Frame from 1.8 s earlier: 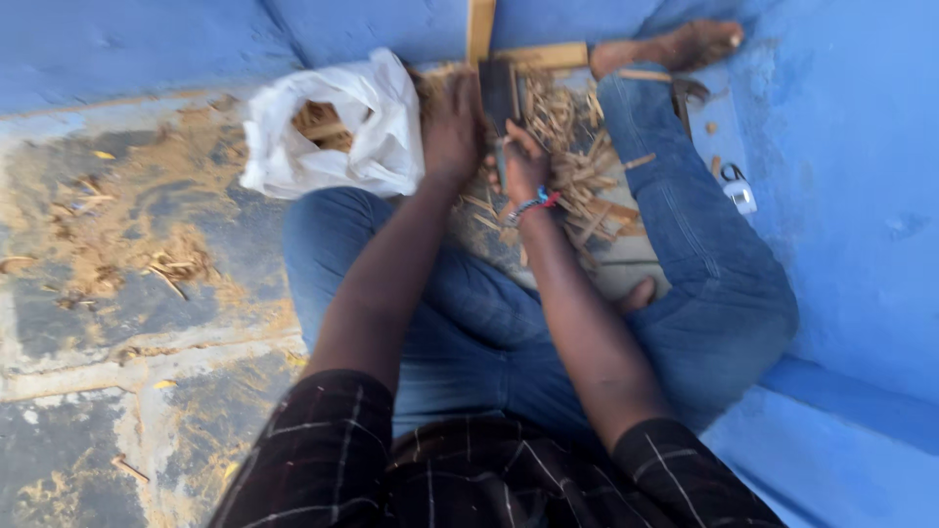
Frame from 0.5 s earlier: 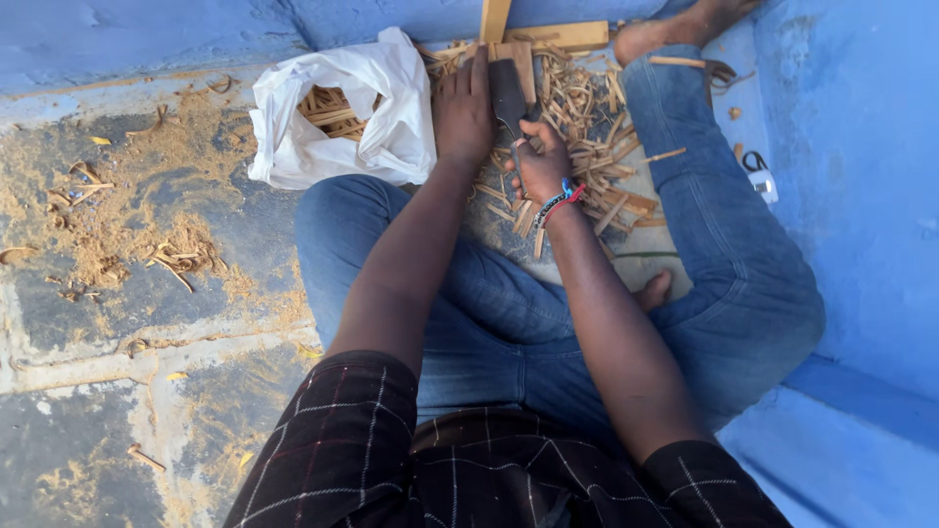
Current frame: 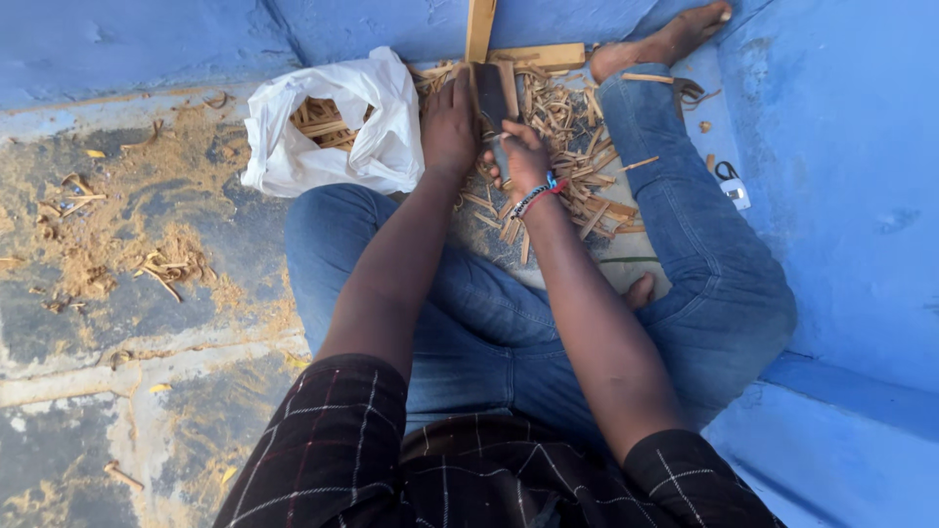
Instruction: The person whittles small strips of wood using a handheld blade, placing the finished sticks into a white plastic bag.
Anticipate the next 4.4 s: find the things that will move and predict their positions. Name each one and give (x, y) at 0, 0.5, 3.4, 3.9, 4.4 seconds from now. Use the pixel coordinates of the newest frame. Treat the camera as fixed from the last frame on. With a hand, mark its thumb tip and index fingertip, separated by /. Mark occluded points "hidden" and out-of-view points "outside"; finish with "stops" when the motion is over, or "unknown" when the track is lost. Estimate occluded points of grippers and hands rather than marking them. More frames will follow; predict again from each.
wide flat chisel with grey handle: (494, 122) (625, 128) (677, 166) (686, 157) (697, 160)
left hand: (472, 116)/(464, 71) (477, 86)/(489, 78) (549, 210)/(561, 204) (546, 210)/(563, 201) (568, 216)/(587, 198)
right hand: (502, 135)/(504, 122) (631, 151)/(633, 131) (698, 131)/(692, 140) (703, 125)/(687, 135) (718, 134)/(704, 139)

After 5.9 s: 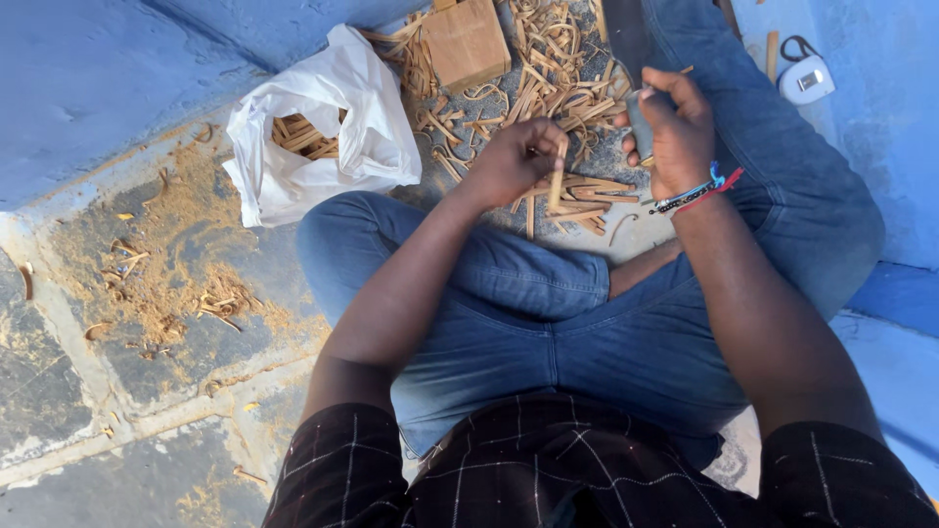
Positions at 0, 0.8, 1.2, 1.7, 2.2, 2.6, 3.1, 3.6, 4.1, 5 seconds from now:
wide flat chisel with grey handle: (635, 79) (615, 72) (606, 71) (572, 67) (527, 80) (528, 99) (504, 111) (500, 106) (497, 95) (486, 64)
thin wooden strip: (558, 176) (477, 28) (455, 1) outside outside (461, 8) outside outside outside hidden
left hand: (561, 161)/(564, 144) (460, 50)/(450, 40) (454, 58)/(457, 43) (457, 52)/(462, 42) (461, 52)/(460, 31) (455, 57)/(461, 18) (456, 51)/(460, 15) (454, 54)/(461, 14) (461, 55)/(463, 20) (485, 72)/(486, 27)
right hand: (643, 91)/(641, 72) (626, 95)/(622, 77) (615, 96)/(613, 76) (577, 101)/(582, 71) (531, 127)/(539, 79) (531, 140)/(537, 98) (517, 146)/(514, 104) (514, 142)/(510, 105) (502, 128)/(500, 94) (500, 104)/(494, 80)

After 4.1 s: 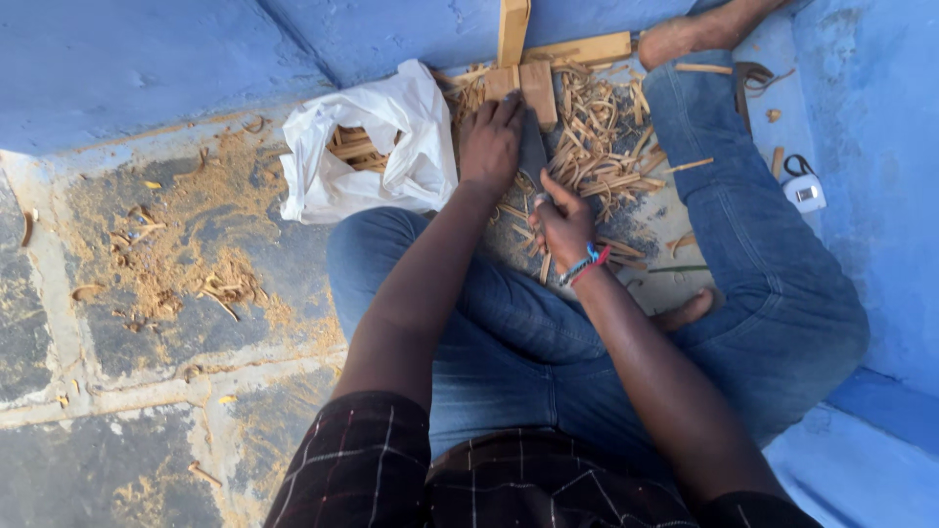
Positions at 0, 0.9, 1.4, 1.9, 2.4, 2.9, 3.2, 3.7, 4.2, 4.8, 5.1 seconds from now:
wide flat chisel with grey handle: (536, 169) (530, 140) (558, 119) (567, 142) (553, 161) (543, 158) (531, 159) (535, 151) (524, 141) (522, 111) (520, 107)
left hand: (511, 129)/(518, 101) (527, 147)/(537, 111) (503, 132)/(505, 78) (506, 120)/(503, 128) (511, 115)/(508, 117) (512, 150)/(509, 93) (519, 140)/(520, 98) (517, 135)/(519, 93) (520, 143)/(522, 106) (510, 119)/(519, 80) (511, 135)/(511, 133)
right hand: (535, 197)/(538, 168) (535, 176)/(533, 155) (546, 153)/(566, 120) (565, 166)/(579, 138) (548, 185)/(562, 159) (539, 185)/(548, 157) (529, 189)/(534, 164) (530, 187)/(532, 162) (527, 169)/(524, 147) (520, 141)/(521, 120) (529, 135)/(528, 117)

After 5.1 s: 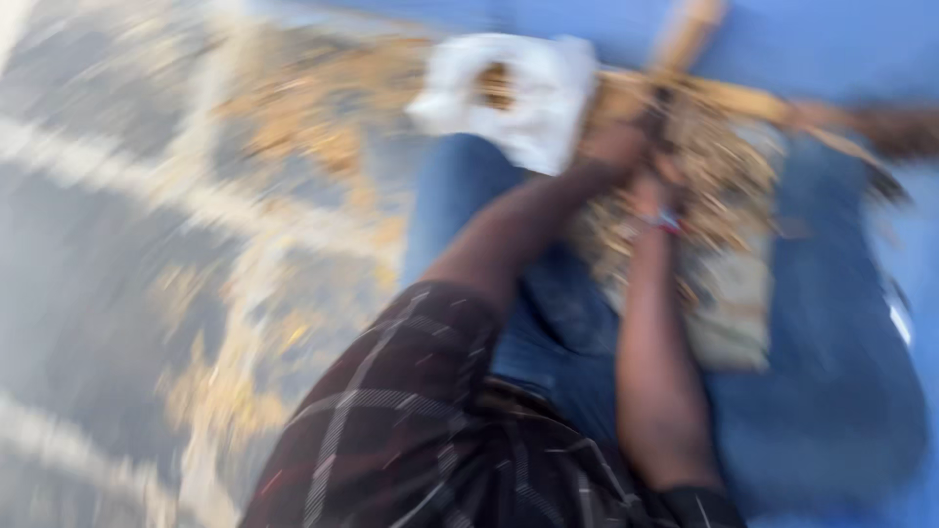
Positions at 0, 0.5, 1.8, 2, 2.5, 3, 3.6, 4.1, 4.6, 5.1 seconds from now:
wide flat chisel with grey handle: (656, 132) (649, 136) (680, 153) (679, 155) (676, 157) (671, 151) (667, 157) (666, 166) (647, 167) (647, 173)
left hand: (634, 153)/(633, 152) (642, 157)/(666, 123) (645, 119)/(660, 112) (643, 116)/(655, 113) (641, 116)/(653, 109) (645, 116)/(649, 114) (641, 122)/(667, 83) (634, 118)/(657, 96) (637, 125)/(648, 102) (639, 138)/(648, 114)
right hand: (651, 158)/(657, 144) (634, 167)/(644, 147) (664, 182)/(682, 165) (665, 181)/(682, 164) (661, 181)/(678, 164) (654, 177)/(673, 160) (651, 181)/(671, 164) (655, 192)/(673, 173) (641, 190)/(652, 171) (642, 196)/(651, 178)

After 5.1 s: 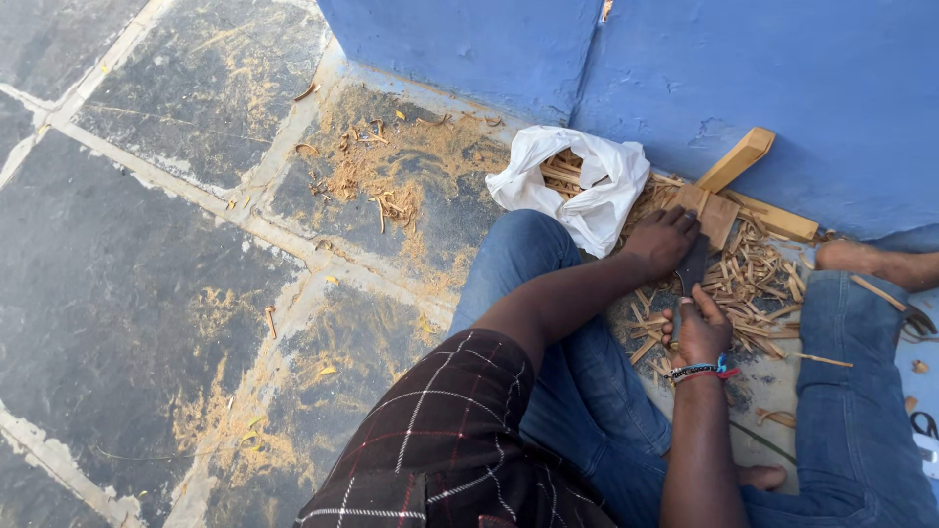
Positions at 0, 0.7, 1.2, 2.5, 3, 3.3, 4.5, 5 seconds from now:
wide flat chisel with grey handle: (688, 279) (683, 279) (714, 285) (718, 270) (700, 276) (692, 269) (672, 249) (712, 246)
thin wooden strip: (701, 205) (698, 212) (718, 225) hidden (706, 196) (709, 195) hidden hidden
left hand: (683, 246)/(693, 225) (686, 252)/(696, 237) (703, 277)/(721, 252) (673, 224)/(694, 201) (686, 226)/(704, 214) (691, 225)/(707, 210) (663, 248)/(682, 214) (665, 250)/(684, 226)
right hand: (682, 300)/(692, 284) (675, 300)/(685, 285) (699, 291)/(705, 282) (716, 270)/(732, 258) (691, 295)/(704, 280) (685, 289)/(695, 276) (667, 264)/(678, 249) (694, 266)/(713, 252)

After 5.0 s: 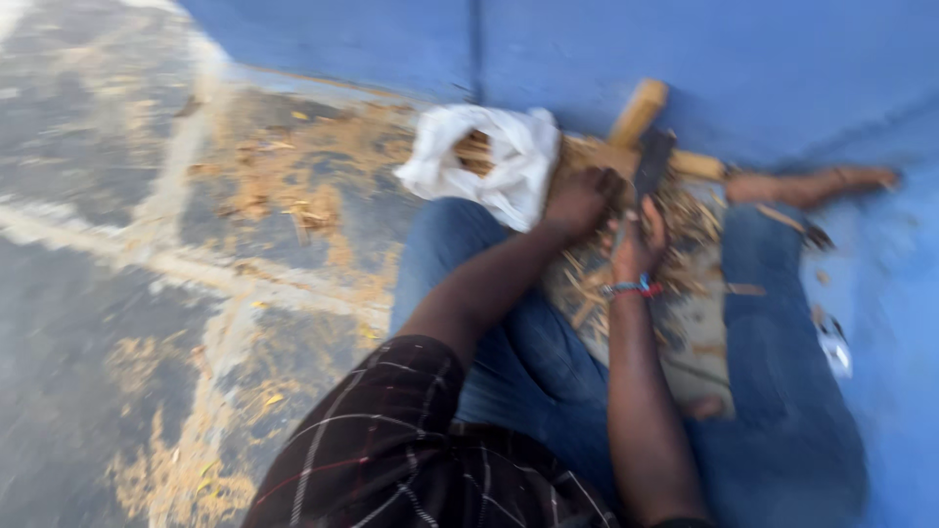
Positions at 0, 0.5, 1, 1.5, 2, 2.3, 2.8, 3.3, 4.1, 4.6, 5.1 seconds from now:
wide flat chisel with grey handle: (643, 191) (646, 216) (638, 233) (640, 226) (634, 230) (625, 218) (617, 216) (620, 214) (627, 166) (721, 151) (676, 209)
left hand: (601, 202)/(615, 175) (614, 181)/(619, 176) (620, 178)/(638, 144) (615, 187)/(629, 170) (623, 177)/(639, 157) (622, 174)/(628, 152) (625, 172)/(634, 150) (637, 175)/(643, 157) (621, 151)/(632, 120) (629, 148)/(645, 116) (625, 148)/(629, 144)
right hand: (630, 212)/(645, 197) (641, 232)/(652, 218) (634, 251)/(643, 236) (637, 245)/(647, 231) (632, 245)/(640, 231) (618, 249)/(626, 234) (609, 233)/(624, 214) (617, 226)/(623, 217) (617, 186)/(616, 170) (705, 182)/(731, 161) (699, 188)/(684, 181)

